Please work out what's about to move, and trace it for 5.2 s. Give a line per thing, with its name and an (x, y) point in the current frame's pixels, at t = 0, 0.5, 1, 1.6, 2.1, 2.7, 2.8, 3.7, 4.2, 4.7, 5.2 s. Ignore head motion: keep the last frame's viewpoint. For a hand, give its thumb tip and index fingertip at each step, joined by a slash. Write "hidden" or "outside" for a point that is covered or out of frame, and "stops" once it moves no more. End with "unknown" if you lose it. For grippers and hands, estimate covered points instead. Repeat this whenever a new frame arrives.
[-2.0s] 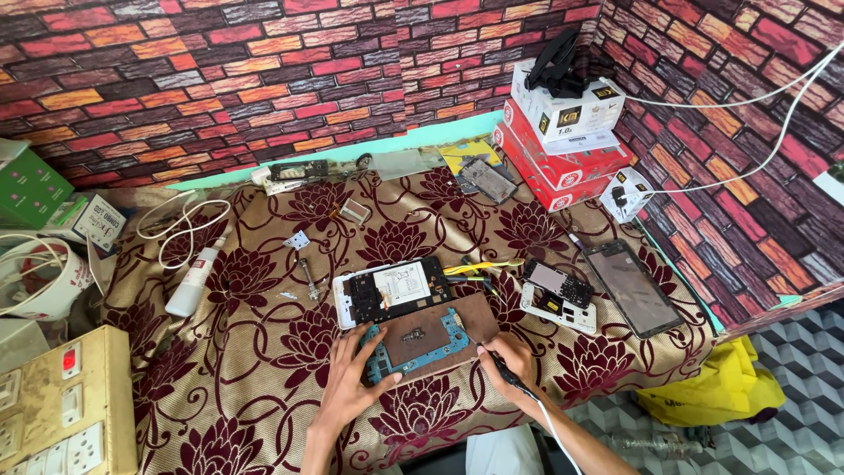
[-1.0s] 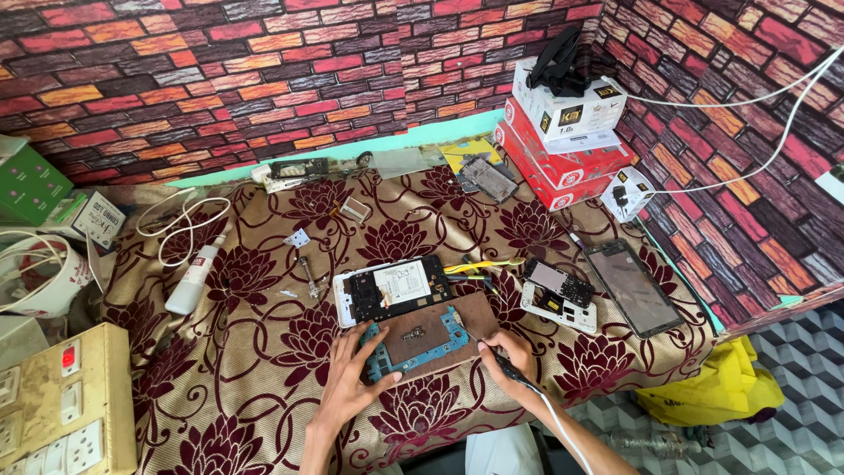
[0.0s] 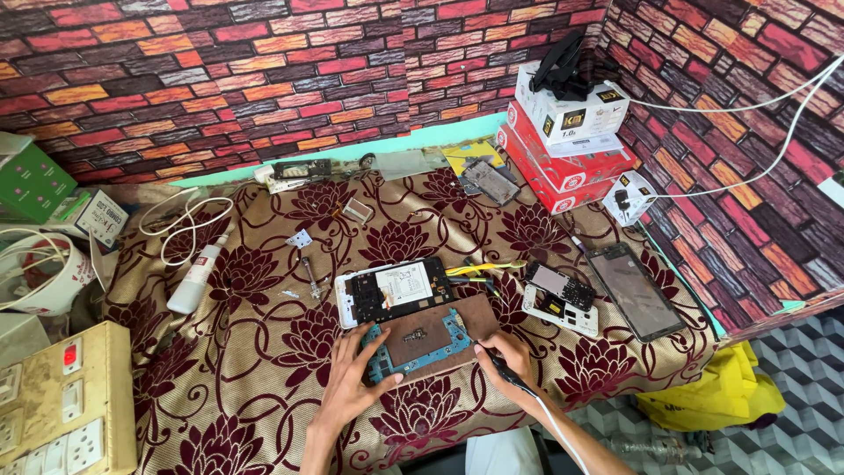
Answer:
black soldering iron with white cord: (502, 368) (502, 368) (504, 368) (502, 366) (502, 368) (501, 367) (501, 367) (470, 371) stops
left hand: (402, 382)/(386, 330) (402, 381)/(386, 330) (402, 382)/(385, 330) (403, 380)/(386, 331) (403, 380)/(387, 332) (402, 380)/(387, 331) (402, 380)/(386, 331) (402, 375)/(399, 338) (401, 374)/(403, 344) (400, 376)/(402, 340) (403, 377)/(393, 335)
right hand: (479, 348)/(483, 350) (480, 350)/(487, 353) (481, 349)/(487, 354) (480, 350)/(486, 353) (479, 350)/(486, 352) (479, 349)/(486, 351) (479, 350)/(486, 351) (455, 365)/(459, 364) (452, 368)/(455, 365) (455, 367)/(460, 367) (457, 366)/(463, 367)

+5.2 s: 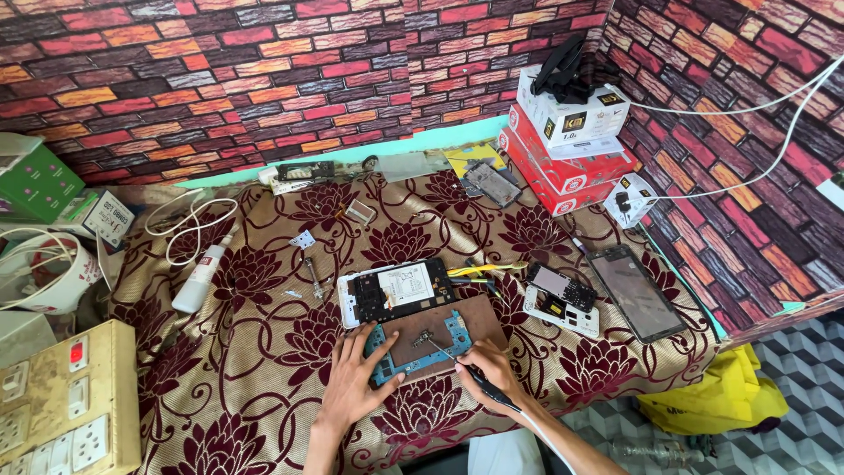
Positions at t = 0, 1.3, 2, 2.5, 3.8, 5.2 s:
left hand: (404, 377)/(395, 335) (429, 377)/(416, 350) (429, 373)/(418, 336) (430, 373)/(411, 327) (429, 372)/(425, 339) (429, 372)/(422, 339)

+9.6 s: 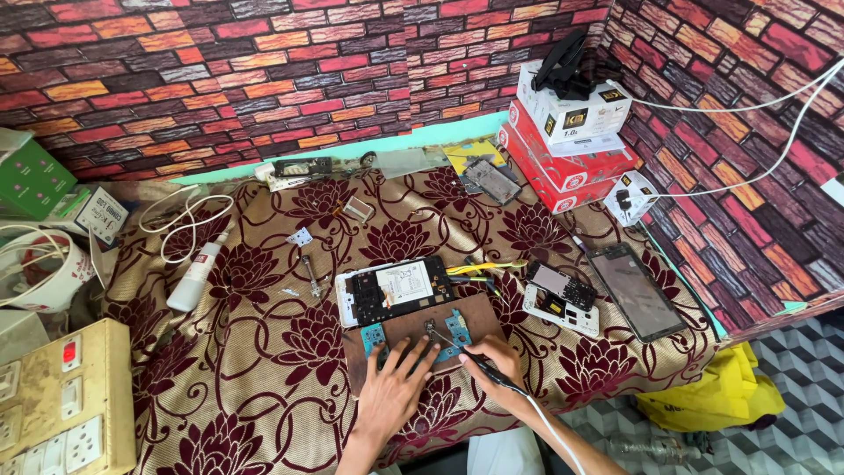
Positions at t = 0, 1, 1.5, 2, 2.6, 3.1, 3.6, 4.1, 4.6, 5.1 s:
left hand: (425, 374)/(434, 343) (427, 373)/(421, 335) stops
right hand: (463, 356)/(467, 352) (468, 359)/(470, 357) (468, 357)/(470, 359) (467, 360)/(471, 360) (458, 366)/(460, 360) (462, 364)/(463, 363) stops

